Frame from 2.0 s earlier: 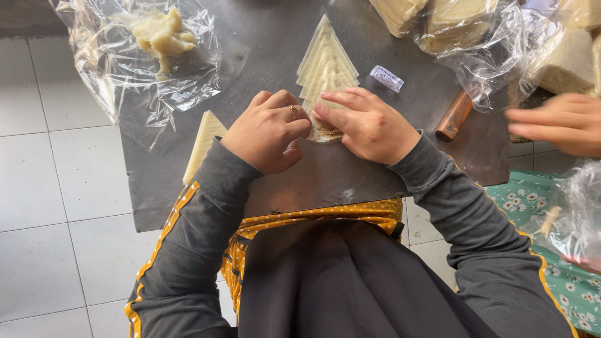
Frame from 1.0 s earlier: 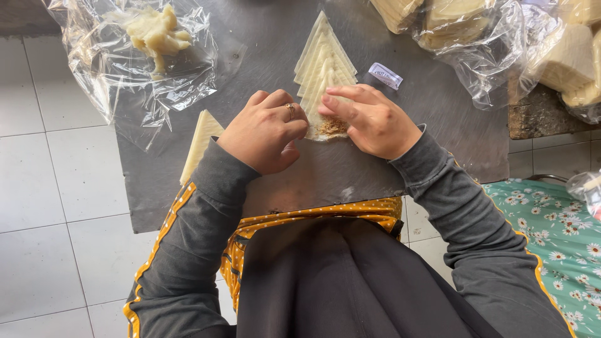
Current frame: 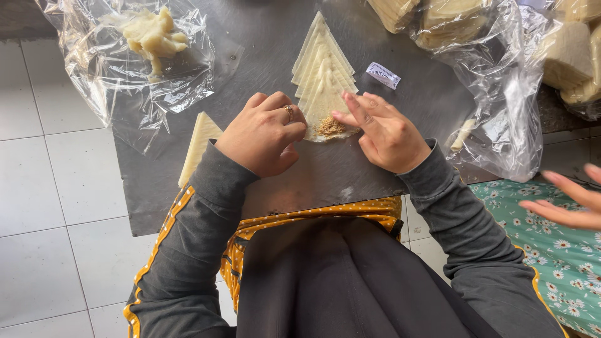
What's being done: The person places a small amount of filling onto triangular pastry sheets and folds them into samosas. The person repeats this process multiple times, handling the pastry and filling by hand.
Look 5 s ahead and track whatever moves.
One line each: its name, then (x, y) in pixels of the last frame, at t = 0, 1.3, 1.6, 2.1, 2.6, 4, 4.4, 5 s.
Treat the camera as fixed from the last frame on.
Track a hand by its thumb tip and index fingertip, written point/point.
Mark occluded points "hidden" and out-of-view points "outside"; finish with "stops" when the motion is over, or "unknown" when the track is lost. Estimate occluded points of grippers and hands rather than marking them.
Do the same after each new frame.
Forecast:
left hand: (290, 151)/(295, 140) (295, 141)/(297, 133) (300, 143)/(296, 141) (315, 144)/(304, 142) (311, 135)/(301, 139) (314, 139)/(308, 129) (316, 137)/(307, 130) (310, 134)/(306, 130)
right hand: (369, 127)/(349, 90) (371, 143)/(368, 99) (361, 131)/(346, 87) (358, 133)/(342, 101) (367, 124)/(360, 85) (371, 142)/(376, 101) (380, 127)/(397, 91) (359, 134)/(378, 95)

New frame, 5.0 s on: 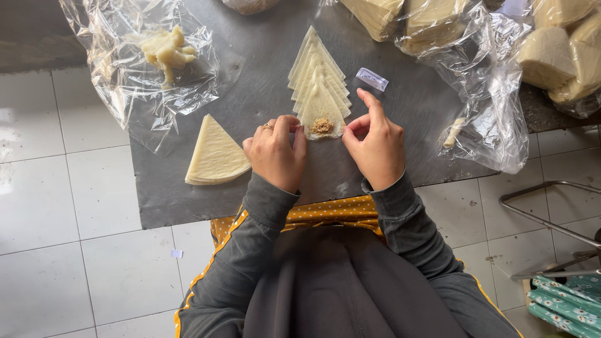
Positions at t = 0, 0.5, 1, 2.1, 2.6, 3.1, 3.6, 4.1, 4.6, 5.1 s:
triangular pastry sheet with filling: (322, 116) (323, 119) (322, 115) (322, 112) (320, 114) (322, 108) (322, 104) (324, 108) (323, 108) (322, 103)
left hand: (300, 128)/(296, 124) (308, 130)/(302, 126) (312, 137)/(313, 126) (314, 142)/(325, 134) (310, 143)/(314, 139) (308, 132)/(307, 132) (307, 133)/(315, 129) (316, 140)/(311, 129) (316, 128)/(310, 124) (314, 125)/(323, 122)
right hand: (346, 128)/(359, 91) (341, 128)/(357, 84) (330, 128)/(344, 78) (329, 129)/(339, 77) (340, 136)/(325, 90) (337, 132)/(323, 91) (333, 128)/(324, 97) (336, 129)/(333, 81) (330, 134)/(328, 85) (332, 118)/(323, 63)

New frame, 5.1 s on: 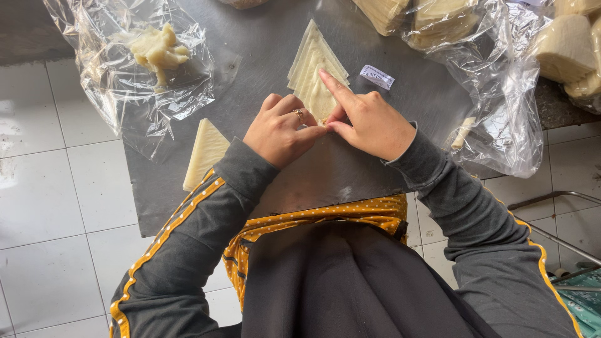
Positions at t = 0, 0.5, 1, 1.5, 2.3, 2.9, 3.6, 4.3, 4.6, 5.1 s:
left hand: (314, 133)/(323, 130) (317, 131)/(316, 130) (317, 132)/(314, 129) (315, 132)/(313, 128) (314, 125)/(311, 123) (315, 128)/(311, 125) (311, 116)/(309, 117) (309, 127)/(309, 117) (310, 117)/(309, 115) (312, 113)/(311, 111)
right hand: (333, 125)/(322, 66) (330, 125)/(316, 70) (331, 137)/(317, 95) (333, 128)/(321, 75) (329, 129)/(314, 92) (329, 118)/(314, 57) (337, 119)/(322, 87) (327, 120)/(308, 72) (332, 108)/(313, 55) (328, 117)/(315, 80)

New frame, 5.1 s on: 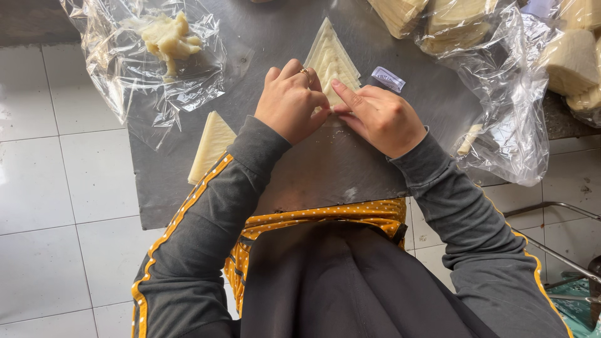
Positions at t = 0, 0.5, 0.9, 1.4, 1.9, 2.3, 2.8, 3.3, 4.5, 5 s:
triangular pastry sheet with filling: (332, 100) (335, 96) (334, 95) (334, 91) (333, 89) (334, 92) (337, 91) (337, 90) (324, 84) (379, 57)
left hand: (324, 111)/(324, 109) (324, 109)/(324, 110) (328, 107)/(324, 106) (327, 103)/(323, 105) (326, 104)/(324, 101) (329, 99)/(324, 99) (331, 100)/(324, 94) (326, 90)/(321, 93) (317, 110)/(316, 110) (318, 112)/(319, 110)
right hand: (341, 116)/(333, 78) (342, 108)/(332, 60) (341, 112)/(331, 73) (343, 102)/(332, 52) (337, 105)/(329, 56) (341, 99)/(336, 50) (333, 98)/(341, 34) (337, 97)/(343, 41) (330, 83)/(344, 12) (389, 57)/outside

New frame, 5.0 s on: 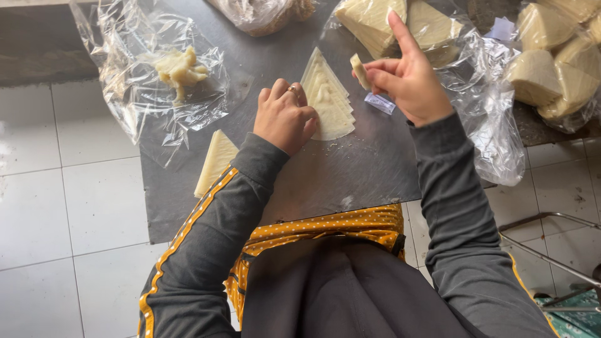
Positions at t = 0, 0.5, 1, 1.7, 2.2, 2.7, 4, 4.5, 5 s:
triangular pastry sheet with filling: (360, 71) (568, 135) (513, 139) (440, 144) (441, 166) (441, 166) hidden hidden hidden
clear plastic bag for pastry rolls: (492, 131) (492, 131) (443, 118) (444, 129) (473, 147) stops
left hand: (312, 122)/(312, 121) (310, 116)/(311, 116) (457, 160)/(435, 124) (400, 128)/(401, 125) (316, 174)/(311, 176) (304, 190)/(289, 158) outside outside (345, 190)/(340, 148)
right hand: (369, 72)/(394, 12) (563, 151)/outside (442, 140)/(513, 97) (487, 139)/(558, 109) (523, 161)/(600, 161) (346, 207)/(365, 159) (241, 279)/(233, 249) (260, 284)/(249, 271) (366, 154)/(369, 118)

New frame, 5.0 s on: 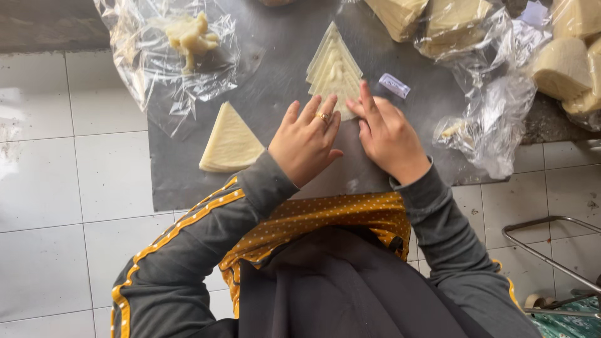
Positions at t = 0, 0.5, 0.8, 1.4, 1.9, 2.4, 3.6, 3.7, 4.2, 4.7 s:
small folded paper scoop: (394, 85) (387, 80) (383, 77) (375, 72) (384, 80) outside outside (335, 2) (353, 91) (342, 92)
left hand: (338, 155)/(337, 110) (348, 141)/(332, 101) (352, 145)/(336, 99) (352, 143)/(336, 98) (353, 144)/(338, 100) (359, 145)/(342, 108) (360, 143)/(348, 137) (353, 164)/(360, 150) (363, 175)/(350, 155) (363, 173)/(356, 154)
right hand: (362, 119)/(368, 76) (384, 80)/(361, 62) (365, 83)/(328, 69) (373, 61)/(376, 49) (388, 83)/(396, 50) outside outside outside (362, 91)/(384, 22) (355, 99)/(359, 46)

